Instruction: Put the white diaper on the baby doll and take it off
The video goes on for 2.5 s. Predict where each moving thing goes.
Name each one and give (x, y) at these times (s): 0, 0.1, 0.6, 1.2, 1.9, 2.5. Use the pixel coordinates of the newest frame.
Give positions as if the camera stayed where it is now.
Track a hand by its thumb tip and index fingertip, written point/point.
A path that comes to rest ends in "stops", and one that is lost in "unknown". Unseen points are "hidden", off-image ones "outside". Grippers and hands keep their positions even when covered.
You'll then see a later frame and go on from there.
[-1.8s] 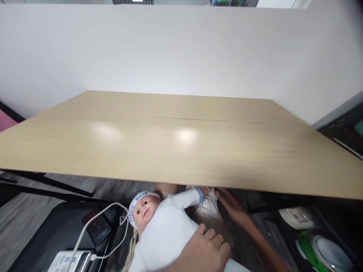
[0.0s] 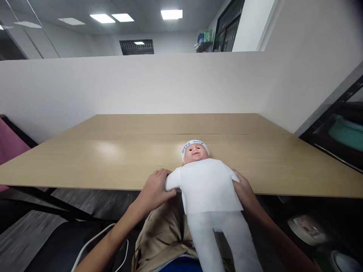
baby doll in white outfit: (211, 202) (208, 202) (198, 184) (189, 149) (186, 132) (185, 131)
left hand: (173, 190)/(173, 179) (172, 187)/(172, 178) (166, 171)/(162, 167) (169, 143)/(162, 141) (164, 131)/(161, 127) (163, 132)/(159, 128)
right hand: (224, 177)/(220, 171) (224, 179)/(222, 173) (221, 171)/(225, 169) (206, 143)/(209, 143) (205, 132)/(208, 127) (206, 132)/(209, 126)

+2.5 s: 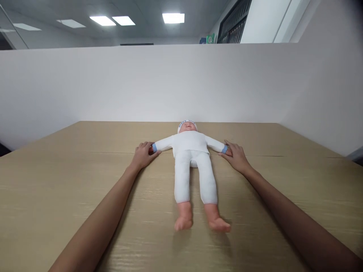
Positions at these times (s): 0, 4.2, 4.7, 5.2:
baby doll in white outfit: (191, 150) (195, 158) stops

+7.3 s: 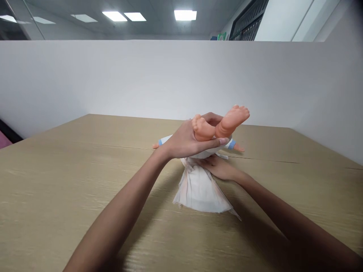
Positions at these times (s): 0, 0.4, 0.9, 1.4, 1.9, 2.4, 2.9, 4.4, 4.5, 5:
baby doll in white outfit: (201, 150) (207, 149) (202, 152) (201, 150) (203, 167) stops
white diaper: (200, 184) (202, 185) (202, 185) (202, 185) (202, 185) (204, 175) (199, 152) (205, 176) stops
left hand: (231, 142)/(228, 131) (235, 170)/(236, 152) (177, 203)/(189, 186) (170, 194)/(195, 190) (195, 213)/(193, 190) (190, 171)/(190, 175) (192, 134)/(190, 137) (225, 169)/(217, 156) stops
right hand: (202, 160)/(198, 160) (221, 166)/(219, 150) (238, 194)/(223, 191) (237, 193)/(222, 192) (235, 209)/(227, 195) (229, 181)/(222, 182) unknown

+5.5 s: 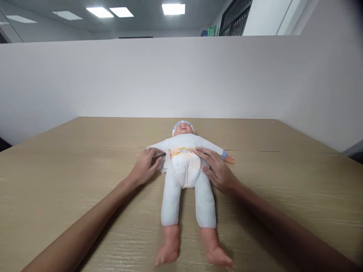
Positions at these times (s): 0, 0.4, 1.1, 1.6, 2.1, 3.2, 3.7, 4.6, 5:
left hand: (162, 158)/(163, 155) (159, 167)/(152, 171) (177, 146)/(173, 156) (175, 149)/(172, 151) (176, 174)/(177, 184) (182, 185)/(182, 184) (182, 185)/(176, 179) (180, 175)/(184, 175) (177, 173)/(177, 175)
right hand: (203, 166)/(194, 152) (172, 156)/(176, 157) (172, 154)/(180, 157) (180, 152)/(185, 153) (188, 184)/(193, 188) (194, 193)/(192, 188) (192, 187)/(196, 185) (195, 181)/(197, 185) (197, 179)/(200, 182)

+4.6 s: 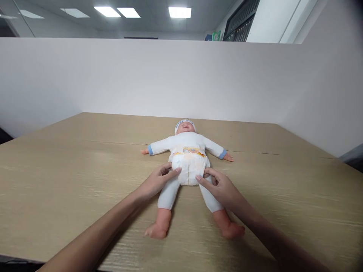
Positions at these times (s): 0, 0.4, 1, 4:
baby doll in white outfit: (188, 156) (188, 156) (188, 156) outside
white diaper: (189, 167) (188, 167) (188, 168) outside
left hand: (184, 168)/(186, 170) (180, 167)/(180, 170) (165, 170)/(167, 167) outside
right hand: (197, 176)/(198, 180) (199, 175)/(202, 177) (217, 179)/(215, 174) outside

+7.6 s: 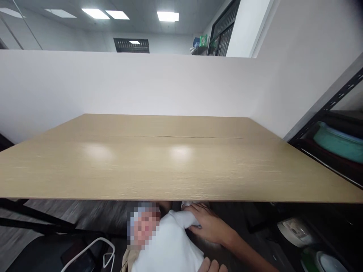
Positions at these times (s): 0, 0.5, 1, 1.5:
baby doll in white outfit: (176, 253) (171, 271) (219, 248) (200, 217)
right hand: (193, 230)/(183, 213) (193, 258)/(177, 241) (237, 198)/(224, 181) (224, 194)/(225, 192)

